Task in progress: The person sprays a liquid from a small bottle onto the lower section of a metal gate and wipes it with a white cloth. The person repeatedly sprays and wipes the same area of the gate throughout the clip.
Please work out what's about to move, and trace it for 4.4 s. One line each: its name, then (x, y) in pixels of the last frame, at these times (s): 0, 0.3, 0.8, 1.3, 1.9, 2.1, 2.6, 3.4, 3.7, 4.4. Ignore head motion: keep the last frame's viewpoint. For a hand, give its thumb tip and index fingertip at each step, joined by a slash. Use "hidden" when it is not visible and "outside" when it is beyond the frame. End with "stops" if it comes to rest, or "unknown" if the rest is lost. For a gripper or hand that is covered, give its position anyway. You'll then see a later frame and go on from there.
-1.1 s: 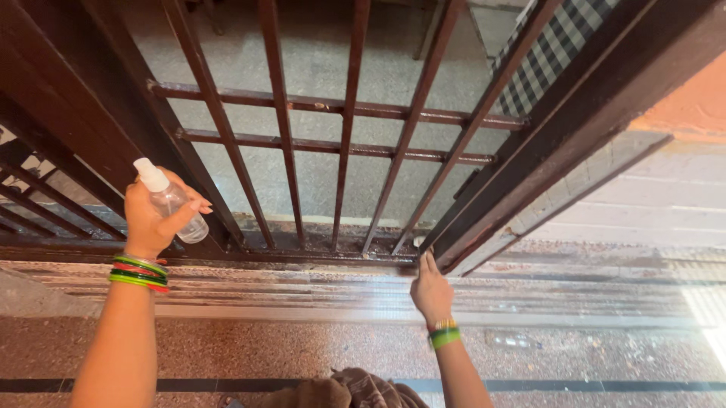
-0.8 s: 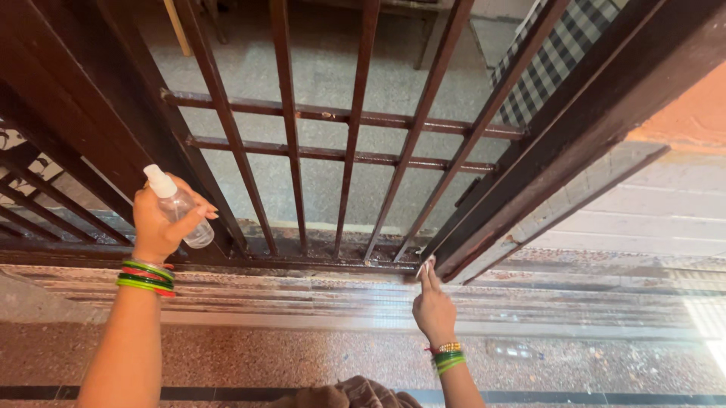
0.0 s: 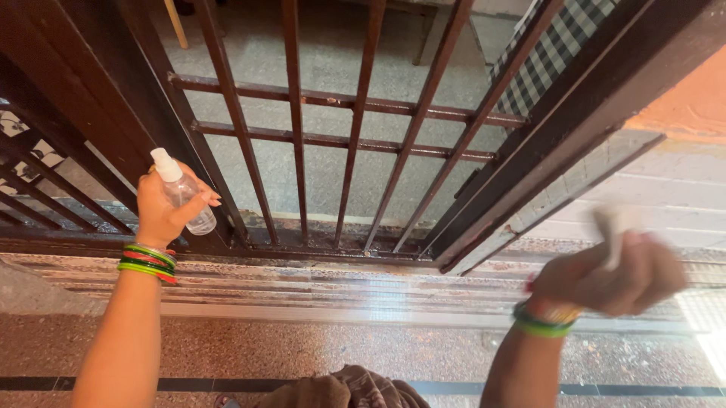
white cloth: (615, 232) (581, 144) (445, 257) (537, 168) (500, 196) (467, 223) (443, 246) (463, 203) (474, 168) (433, 212)
right hand: (607, 218)/(628, 229) (539, 157)/(550, 141) (439, 279)/(431, 257) (522, 183)/(513, 179) (472, 218)/(477, 206) (447, 247)/(449, 230) (428, 266)/(430, 249) (490, 196)/(491, 173) (483, 167)/(508, 134) (437, 215)/(441, 201)

